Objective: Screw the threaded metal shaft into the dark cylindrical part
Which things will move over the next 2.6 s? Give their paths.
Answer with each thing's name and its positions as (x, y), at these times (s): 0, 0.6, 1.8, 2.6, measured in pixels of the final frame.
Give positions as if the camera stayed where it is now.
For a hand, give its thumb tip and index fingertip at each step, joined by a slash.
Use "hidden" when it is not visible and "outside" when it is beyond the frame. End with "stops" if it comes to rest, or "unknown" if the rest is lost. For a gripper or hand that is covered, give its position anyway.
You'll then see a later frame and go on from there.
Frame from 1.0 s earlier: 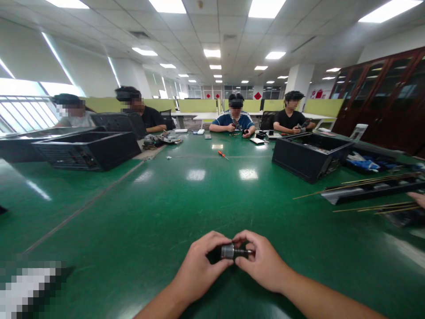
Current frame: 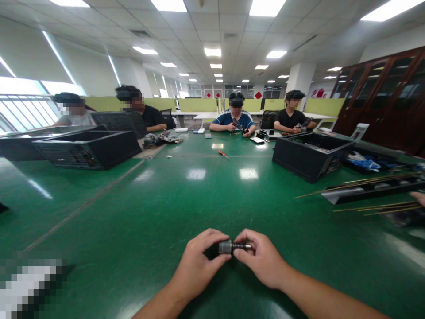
dark cylindrical metal part: (224, 247) (222, 245) (218, 241) (215, 239)
threaded metal shaft: (242, 246) (240, 244) (235, 239) (233, 237)
left hand: (227, 253)/(231, 241) (226, 252)/(229, 240) (221, 247)/(224, 233) (218, 245)/(221, 232)
right hand: (235, 253)/(234, 248) (233, 251)/(234, 248) (237, 242)/(237, 242) (238, 239)/(239, 240)

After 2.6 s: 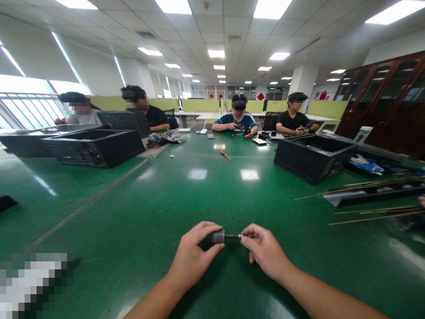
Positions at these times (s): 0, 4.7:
dark cylindrical metal part: (218, 237) (158, 233)
threaded metal shaft: (235, 236) (153, 223)
left hand: (221, 243)/(224, 230) (184, 232)/(180, 218)
right hand: (241, 237)/(241, 239) (229, 275)/(224, 238)

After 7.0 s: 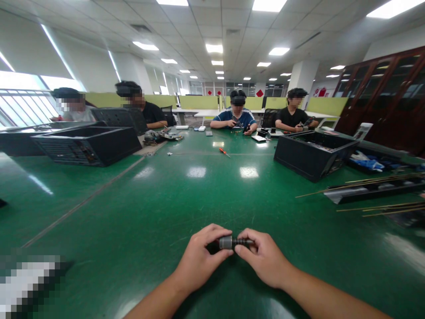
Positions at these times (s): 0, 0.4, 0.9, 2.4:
threaded metal shaft: (244, 242) (242, 240) (240, 238) (235, 235)
left hand: (231, 251)/(234, 236) (229, 250)/(233, 235) (228, 248)/(232, 234) (223, 243)/(227, 229)
right hand: (237, 249)/(238, 250) (237, 244)/(237, 248) (238, 245)/(236, 242) (241, 234)/(243, 245)

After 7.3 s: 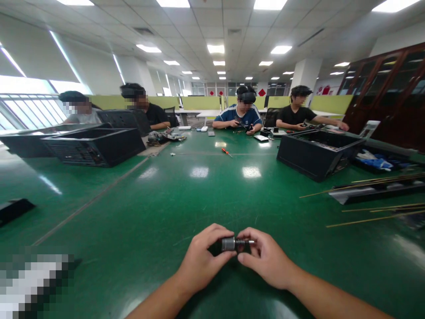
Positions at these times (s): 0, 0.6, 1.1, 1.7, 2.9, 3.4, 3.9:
dark cylindrical metal part: (227, 244) (226, 243) (225, 242) (224, 241) (220, 237) stops
threaded metal shaft: (245, 242) (244, 241) (242, 240) (241, 239) (238, 235) stops
left hand: (232, 251)/(236, 238) (232, 249)/(234, 236) (231, 248)/(232, 235) (228, 246)/(231, 234) (225, 244)/(227, 231) stops
right hand: (239, 258)/(236, 245) (237, 245)/(236, 246) (237, 246)/(237, 243) (238, 244)/(238, 244) (240, 238)/(240, 240) (241, 236)/(242, 242) (244, 234)/(245, 242)

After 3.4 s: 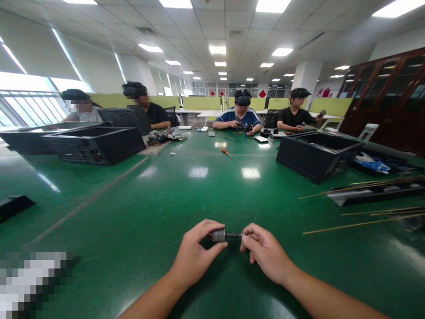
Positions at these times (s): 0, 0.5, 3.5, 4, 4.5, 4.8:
dark cylindrical metal part: (218, 235) (217, 234) (89, 296) (83, 248) (79, 212) (227, 225)
threaded metal shaft: (236, 235) (234, 234) (66, 291) (48, 245) (33, 206) (237, 220)
right hand: (240, 236)/(241, 242) (243, 234)/(244, 242) outside/(211, 299) outside/(211, 299) (226, 309)/(214, 271) (242, 252)/(239, 223)

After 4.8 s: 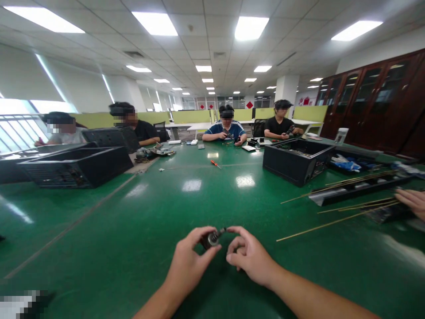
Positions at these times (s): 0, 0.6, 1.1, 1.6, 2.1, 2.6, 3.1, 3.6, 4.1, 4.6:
dark cylindrical metal part: (211, 239) (214, 258) (212, 259) (212, 258) (211, 256) (211, 254) (210, 253) (209, 252) stops
threaded metal shaft: (221, 232) (231, 256) (231, 255) (230, 255) (229, 253) (229, 251) (226, 250) (223, 249) stops
left hand: (215, 244)/(214, 231) (216, 263)/(221, 251) (215, 263)/(220, 255) (215, 262)/(220, 253) (215, 259)/(219, 250) (215, 258)/(218, 249) (213, 257)/(217, 247) (212, 257)/(215, 245) stops
right hand: (228, 264)/(225, 235) (226, 268)/(221, 250) (222, 262)/(224, 258) (224, 263)/(226, 257) (223, 261)/(227, 255) (222, 259)/(227, 253) (223, 254)/(227, 253) (226, 243)/(231, 255) (227, 242)/(232, 254) (228, 240)/(232, 254)

